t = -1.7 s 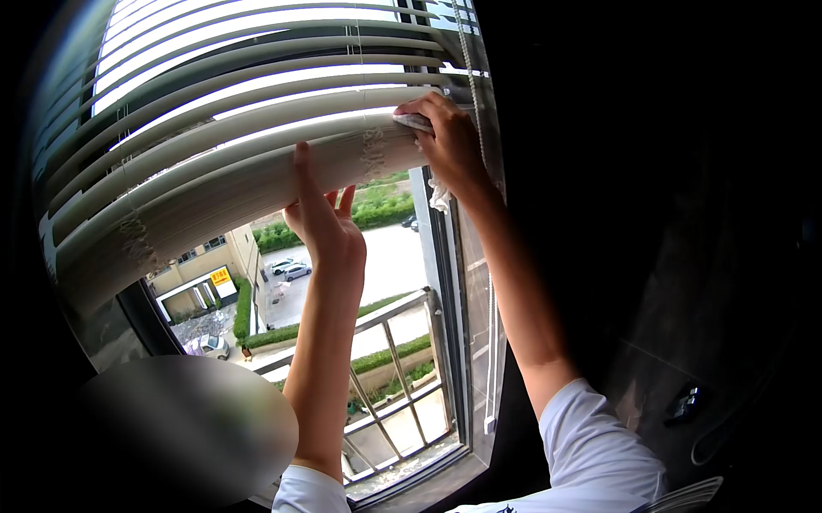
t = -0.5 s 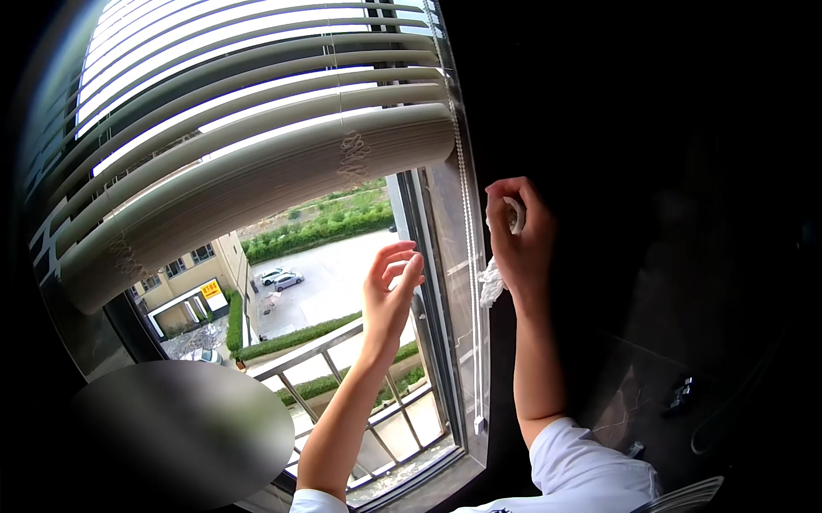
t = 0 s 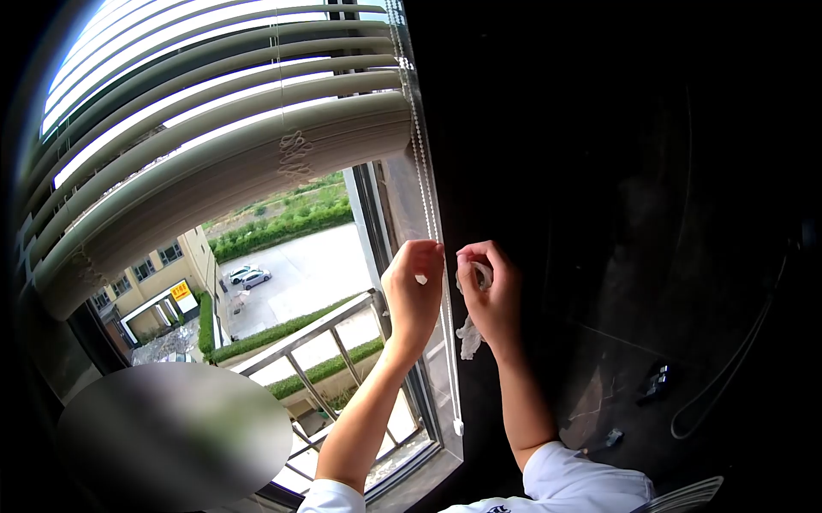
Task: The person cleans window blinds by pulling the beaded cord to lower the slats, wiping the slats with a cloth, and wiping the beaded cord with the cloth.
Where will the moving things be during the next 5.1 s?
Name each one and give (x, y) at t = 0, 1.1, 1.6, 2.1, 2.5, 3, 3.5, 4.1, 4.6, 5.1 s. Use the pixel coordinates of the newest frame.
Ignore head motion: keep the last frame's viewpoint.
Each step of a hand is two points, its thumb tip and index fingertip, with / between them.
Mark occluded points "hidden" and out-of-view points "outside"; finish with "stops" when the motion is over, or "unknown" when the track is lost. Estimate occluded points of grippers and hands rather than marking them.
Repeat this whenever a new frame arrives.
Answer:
white venetian blinds: (195, 113) (187, 107) (177, 101) (174, 89) (174, 95) (168, 94) (163, 95) (165, 94) (161, 106) (161, 105)
white cleaning cloth: (473, 317) (455, 362) (469, 353) (411, 155) (335, 111) (351, 146) (309, 159) (282, 102) (186, 186) (83, 214)
white beaded cord loop: (435, 233) (420, 243) (418, 236) (405, 241) stops
left hand: (439, 251)/(434, 248) (433, 324)/(434, 311) (436, 337)/(431, 323) (239, 164)/(213, 179) (229, 129)/(210, 149) (221, 141)/(205, 155) (223, 141)/(209, 152) (210, 158)/(209, 168) (137, 210)/(145, 214) (139, 221)/(145, 218)
right hand: (463, 257)/(463, 256) (438, 321)/(439, 315) (478, 302)/(481, 305) (415, 111)/(422, 93) (323, 98)/(316, 82) (350, 102)/(338, 90) (296, 114)/(283, 103) (280, 94)/(266, 71) (171, 155)/(165, 144) (81, 212)/(74, 210)

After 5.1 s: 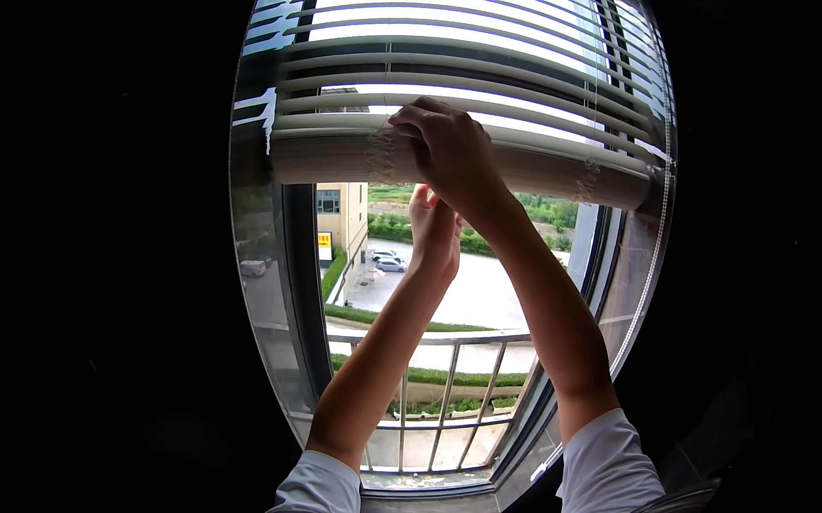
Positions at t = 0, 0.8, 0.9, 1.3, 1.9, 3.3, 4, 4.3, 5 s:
white venetian blinds: (485, 92) (496, 89) (498, 90) (508, 95) (502, 97) (502, 106) (499, 96) (497, 95) (490, 96)
white cleaning cloth: (408, 133) hidden hidden hidden (424, 276) (617, 411) (616, 407) (611, 409) (611, 420)
white beaded cord loop: (660, 237) (660, 237) (660, 237) (660, 237) (660, 237) (652, 298) (664, 296) stops
left hand: (455, 174)/(448, 174) (327, 160)/(324, 157) (340, 169)/(333, 163) (345, 178)/(342, 165) (349, 165)/(344, 159) (619, 341)/(616, 333) (612, 383)/(613, 377) (598, 393)/(600, 387) (600, 356)/(591, 346)
right hand: (408, 130)/(396, 123) (330, 135)/(320, 123) (328, 142)/(317, 127) (316, 145)/(307, 139) (425, 214)/(405, 190) (627, 375)/(632, 367) (620, 369)/(622, 363) (613, 371)/(613, 374) (622, 382)/(619, 385)

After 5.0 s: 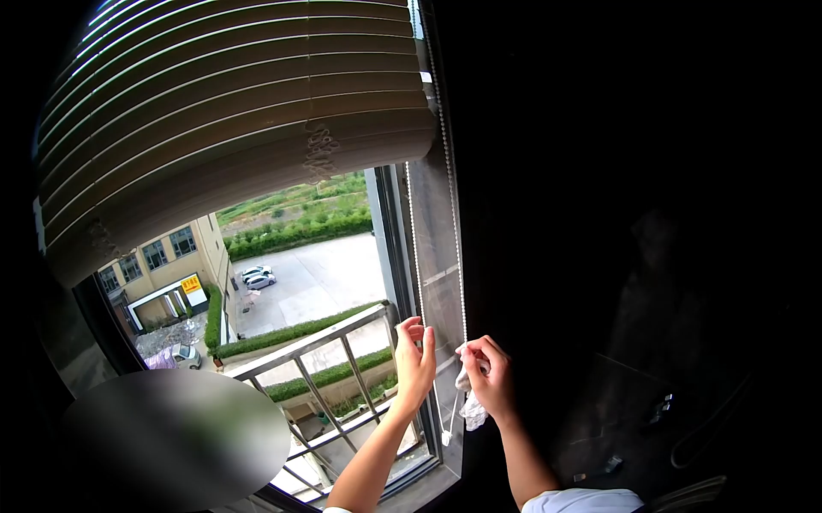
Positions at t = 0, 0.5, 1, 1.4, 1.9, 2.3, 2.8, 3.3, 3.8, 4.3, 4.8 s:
white venetian blinds: (211, 103) (209, 95) (206, 97) (206, 100) (207, 98) (209, 98) (213, 101) (210, 99) (202, 94) (205, 84) (199, 95)
white cleaning cloth: (471, 395) (483, 387) (479, 384) (446, 421) (443, 419) (446, 425) (442, 434) (454, 414) (486, 349) (452, 196) (242, 195)
white beaded cord loop: (450, 256) (461, 259) (451, 263) (431, 268) (428, 266) (434, 265) (426, 269) (425, 275) (392, 279) stops
left hand: (430, 328)/(418, 320) (445, 346)/(447, 353) (434, 363)/(437, 372) (439, 375)/(438, 376) (435, 386)/(432, 387) (435, 399)/(432, 400) (436, 407)/(433, 408) (361, 352)/(332, 325) (203, 184)/(186, 175) (200, 164)/(195, 168) (211, 169)/(190, 180)
right hand: (465, 352)/(464, 355) (480, 342)/(479, 340) (475, 335)/(475, 330) (434, 351)/(441, 339) (432, 357)/(432, 356) (436, 373)/(436, 372) (436, 385)/(436, 384) (445, 376)/(449, 364) (497, 290)/(493, 293) (472, 140)/(481, 126) (221, 155)/(205, 136)

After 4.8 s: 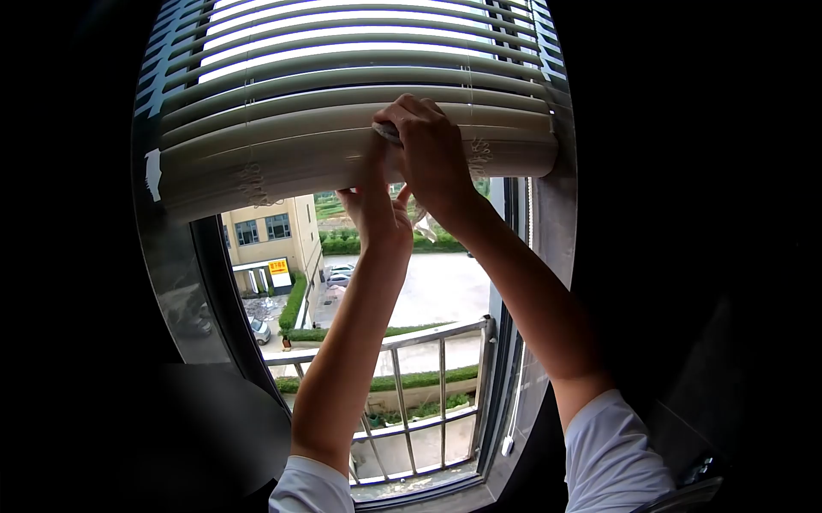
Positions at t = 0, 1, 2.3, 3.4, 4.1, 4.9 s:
white venetian blinds: (360, 85) (362, 81) (367, 78) (370, 89) stops
white cleaning cloth: (408, 177) (297, 160) (474, 166) (524, 186) (566, 361) (524, 403)
white beaded cord loop: (529, 237) (529, 237) (529, 237) (529, 237) (557, 263) (557, 266)
left hand: (378, 149)/(344, 157) (211, 179)/(218, 180) (321, 194)/(313, 192) (437, 142)/(407, 142) (544, 285)/(541, 288) (540, 305)/(539, 311)
right hand: (393, 139)/(381, 118) (259, 119)/(258, 108) (461, 127)/(472, 107) (519, 151)/(520, 136) (569, 326)/(571, 319) (526, 362)/(529, 358)

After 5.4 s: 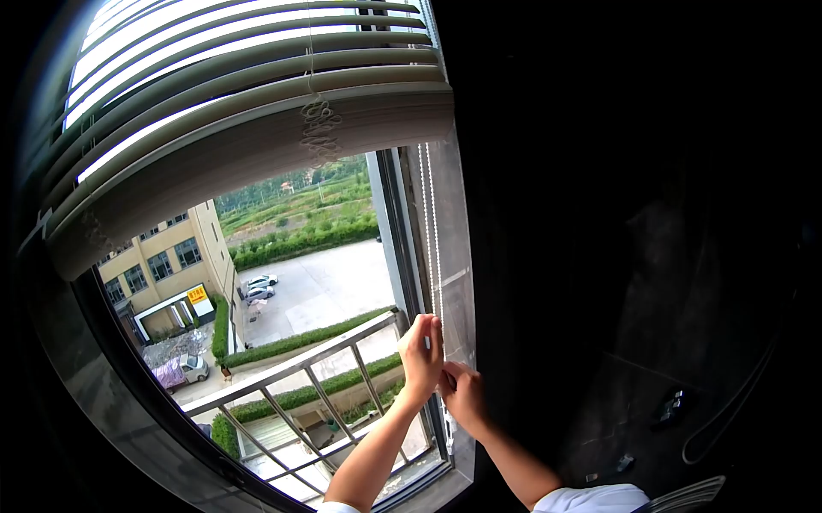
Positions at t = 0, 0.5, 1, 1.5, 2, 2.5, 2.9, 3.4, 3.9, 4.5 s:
white venetian blinds: (208, 87) (205, 84) (202, 80) (201, 75) stops
white cleaning cloth: (450, 413) (449, 430) (453, 435) (469, 426) (520, 344) (479, 139) (394, 123) (372, 247) (390, 294) (433, 119)
left hand: (435, 320)/(435, 325) (435, 344)/(433, 347) (433, 354)/(432, 358) (436, 353)/(438, 357) (276, 217)/(266, 209) (228, 120)/(207, 138) (208, 120)/(202, 135) (223, 119)/(189, 145) (223, 119)/(195, 145) (223, 118)/(199, 144)
right hand: (438, 373)/(438, 371) (438, 390)/(438, 388) (438, 398)/(438, 397) (457, 399)/(463, 388) (522, 288)/(524, 281) (465, 72)/(475, 68) (366, 70)/(370, 57) (320, 163)/(332, 172) (335, 246)/(339, 255) (434, 60)/(446, 48)

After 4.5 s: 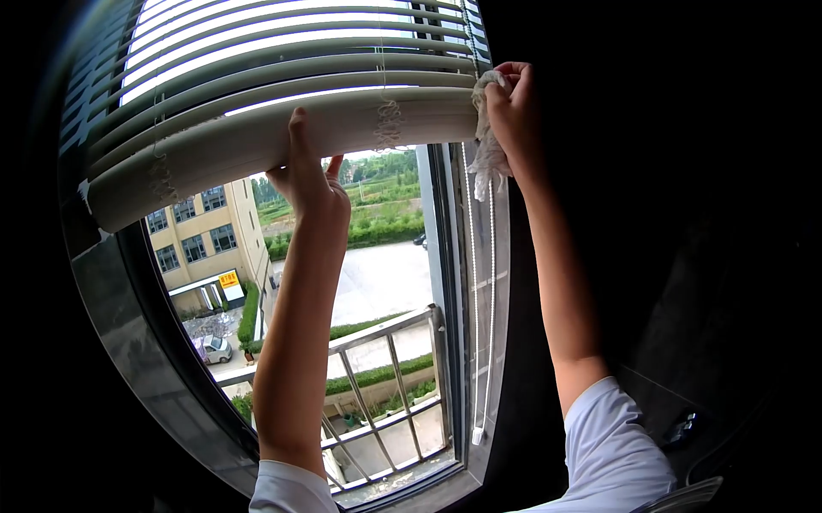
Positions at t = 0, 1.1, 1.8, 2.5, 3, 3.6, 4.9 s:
white venetian blinds: (272, 67) (274, 85) (269, 73) (273, 62) (273, 67) (274, 54) (274, 58)
white cleaning cloth: (487, 133) (485, 428) (493, 368) (482, 390) (482, 406) (481, 416) (529, 365)
white beaded cord loop: (484, 237) (481, 262) (480, 244) (471, 244) (477, 248) (472, 242) (503, 239)
left hand: (306, 116)/(274, 135) (482, 314)/(482, 318) (479, 341)/(480, 347) (474, 379)/(472, 385) (473, 399)/(469, 404) (469, 409)/(470, 407) (387, 177)/(384, 166)
right hand: (490, 82)/(500, 71) (475, 391)/(476, 394) (478, 347)/(481, 336) (472, 375)/(475, 376) (473, 393)/(476, 395) (469, 395)/(473, 393) (525, 315)/(521, 326)

